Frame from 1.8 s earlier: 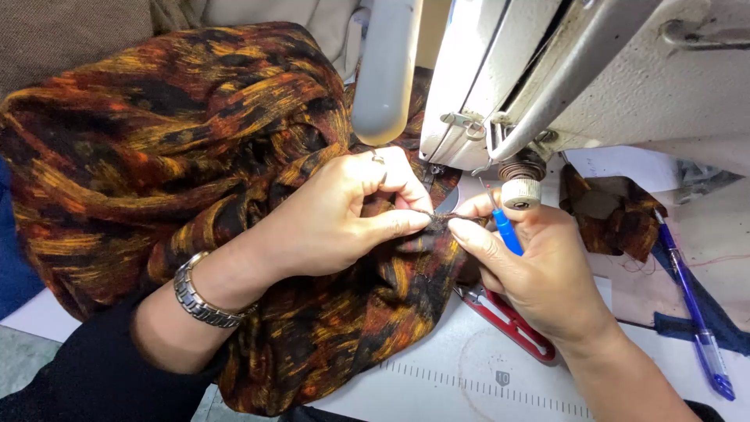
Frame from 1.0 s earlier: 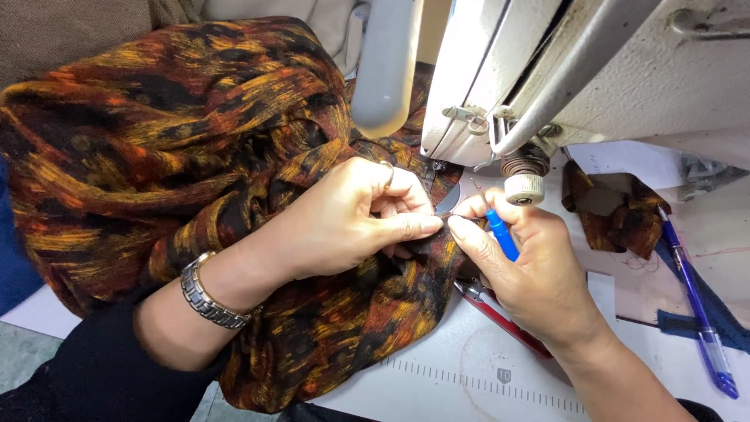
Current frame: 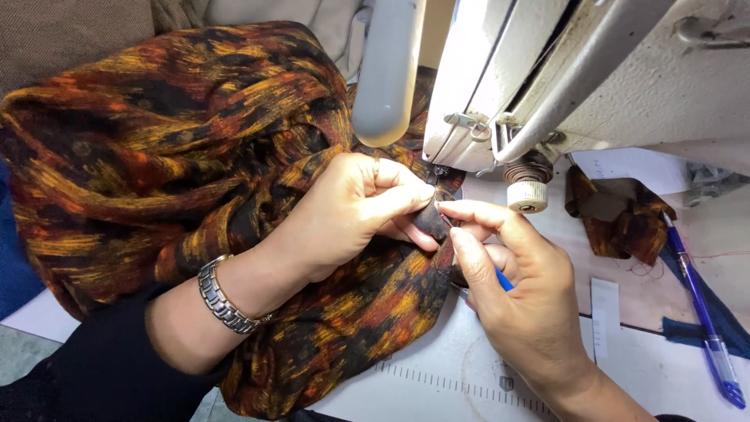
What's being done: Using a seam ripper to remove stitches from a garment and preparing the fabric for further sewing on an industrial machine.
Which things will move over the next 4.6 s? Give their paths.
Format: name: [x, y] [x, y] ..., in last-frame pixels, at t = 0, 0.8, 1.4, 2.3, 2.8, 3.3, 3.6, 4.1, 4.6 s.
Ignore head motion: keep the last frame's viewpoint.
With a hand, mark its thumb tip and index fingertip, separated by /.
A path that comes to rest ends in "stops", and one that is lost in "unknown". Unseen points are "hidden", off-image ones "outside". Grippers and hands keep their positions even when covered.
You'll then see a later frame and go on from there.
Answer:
blue seam ripper: [502, 278] [503, 277] [506, 280] [495, 279] [496, 239] [501, 245] [493, 249] [508, 281] [506, 277]
left hand: [433, 195]/[437, 214] [437, 202]/[433, 223] [438, 204]/[427, 226] [447, 223]/[434, 242] [450, 217]/[437, 235] [446, 219]/[423, 243] [455, 229]/[425, 242] [439, 199]/[436, 219] [439, 202]/[441, 225]
right hand: [457, 240]/[445, 213] [462, 239]/[452, 212] [466, 237]/[455, 213] [455, 240]/[456, 215] [460, 229]/[450, 211] [469, 233]/[474, 228] [462, 240]/[463, 229] [465, 238]/[447, 197] [465, 236]/[449, 201]

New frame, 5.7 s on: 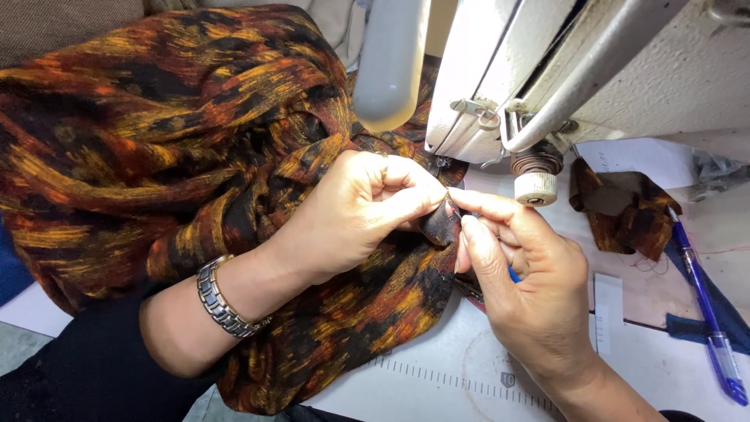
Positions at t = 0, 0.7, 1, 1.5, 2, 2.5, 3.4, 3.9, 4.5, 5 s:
blue seam ripper: [512, 273] [509, 277] [509, 260] [508, 235] [498, 239] [511, 271] [510, 271] [516, 275] stops
left hand: [439, 196]/[445, 218] [446, 200]/[449, 218] [454, 212]/[438, 235] [453, 201]/[439, 223] [458, 217]/[433, 232] [440, 193]/[450, 205] [444, 196]/[451, 207] [444, 198]/[445, 214] stops
right hand: [470, 228]/[455, 196] [468, 227]/[460, 201] [468, 220]/[461, 212] [468, 226]/[471, 218] [463, 228]/[468, 216] [467, 221]/[453, 188] [466, 225]/[454, 192] [470, 226]/[457, 194] stops

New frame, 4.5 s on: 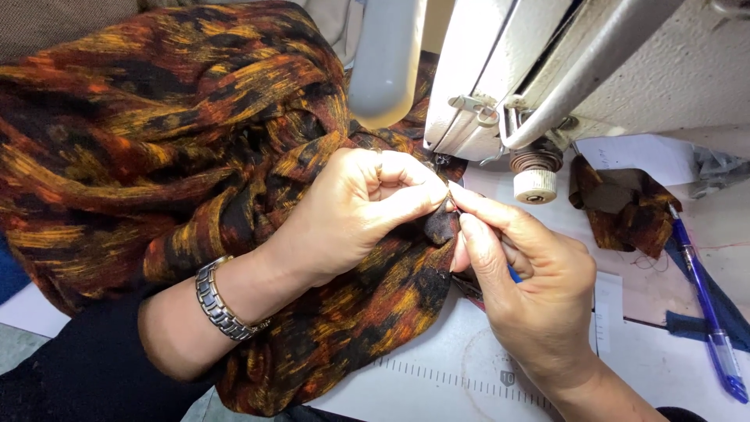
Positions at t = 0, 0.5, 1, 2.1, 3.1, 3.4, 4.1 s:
blue seam ripper: [513, 272] [513, 275] [513, 276] [508, 239] [505, 236] [515, 275] [513, 267]
left hand: [443, 196]/[447, 209] [444, 196]/[444, 213] [450, 207]/[450, 218] [450, 205]/[435, 225] [446, 210]/[442, 224] [441, 191]/[442, 206] [446, 194]/[449, 209]
right hand: [469, 224]/[456, 191] [471, 224]/[458, 196] [472, 227]/[464, 207] [464, 228]/[466, 215] [466, 223]/[467, 200] [470, 226]/[451, 197] [468, 222]/[455, 191]

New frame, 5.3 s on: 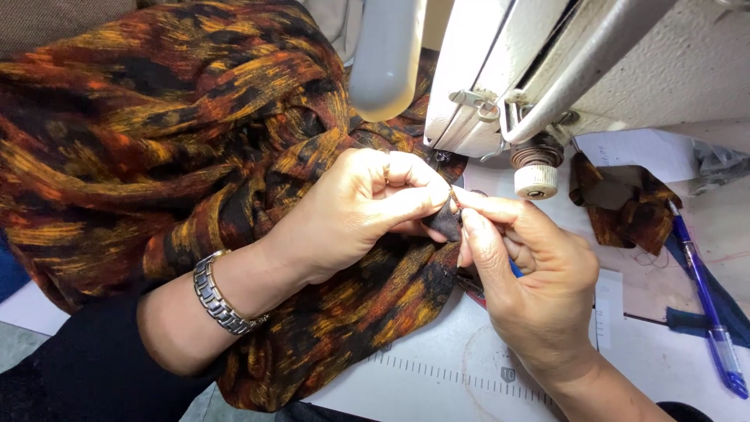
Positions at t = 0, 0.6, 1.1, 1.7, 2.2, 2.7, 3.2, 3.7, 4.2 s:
blue seam ripper: [514, 267] [502, 269] [508, 238] [507, 239] [503, 240] [514, 267] stops
left hand: [446, 195]/[449, 212] [451, 215]/[448, 224] [449, 199]/[440, 215] [453, 217]/[445, 226] [448, 215]/[438, 226] [439, 187]/[443, 202] [443, 192]/[444, 204] [443, 195]/[438, 209] [444, 197]/[445, 212]
right hand: [472, 219]/[461, 200] [462, 221]/[463, 225] [468, 222]/[468, 200] [465, 220]/[474, 214] [461, 221]/[470, 208] [471, 214]/[454, 184] [470, 214]/[457, 183] [469, 216]/[455, 187] [471, 216]/[457, 194]

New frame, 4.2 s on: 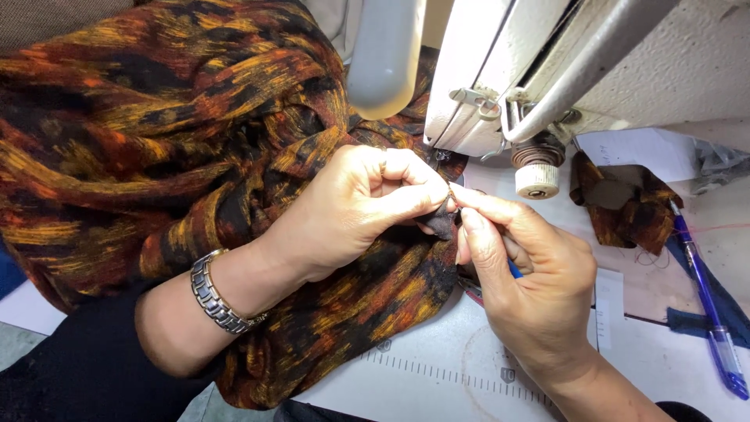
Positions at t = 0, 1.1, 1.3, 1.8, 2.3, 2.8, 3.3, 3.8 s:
blue seam ripper: [513, 268] [509, 234] [510, 232] [519, 266] [519, 265] [515, 265] [510, 263] hidden
left hand: [444, 196]/[444, 211] [451, 204]/[421, 225] [448, 208]/[417, 229] [443, 188]/[427, 210] [446, 191]/[436, 213] [447, 191]/[437, 213] [454, 200]/[450, 215] [460, 221]/[446, 242]
right hand: [471, 216]/[457, 194] [467, 219]/[469, 208] [470, 220]/[475, 217] [469, 219]/[457, 189] [471, 217]/[458, 188] [469, 218]/[455, 191] [467, 213]/[461, 201] [460, 211]/[469, 234]

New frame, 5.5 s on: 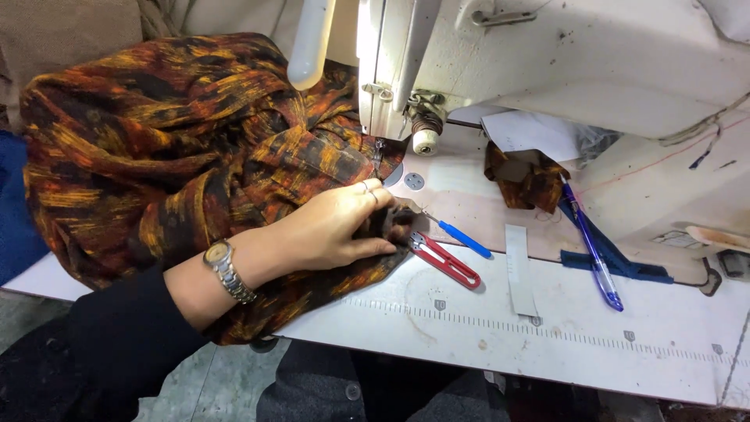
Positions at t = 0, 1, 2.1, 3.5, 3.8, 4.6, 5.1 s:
orange and black patterned garment: [211, 176] [213, 181] [210, 191] [210, 206] [208, 172] [228, 151] [234, 146]
small patterned fabric scrap: [525, 177] [525, 177] [525, 177] [525, 177] [525, 177] [525, 177] [508, 161]
left hand: [394, 247]/[394, 208] [345, 276]/[378, 241] [403, 273]/[403, 265] [302, 130]/[284, 143] [365, 175]/[358, 179] [341, 124]/[332, 134] [359, 186]/[356, 199]
right hand: [482, 354]/[444, 348] [443, 300]/[427, 275] [405, 261]/[395, 254] [269, 283]/[260, 285] [395, 244]/[393, 259] [535, 187]/[525, 187] [504, 175]/[504, 168]

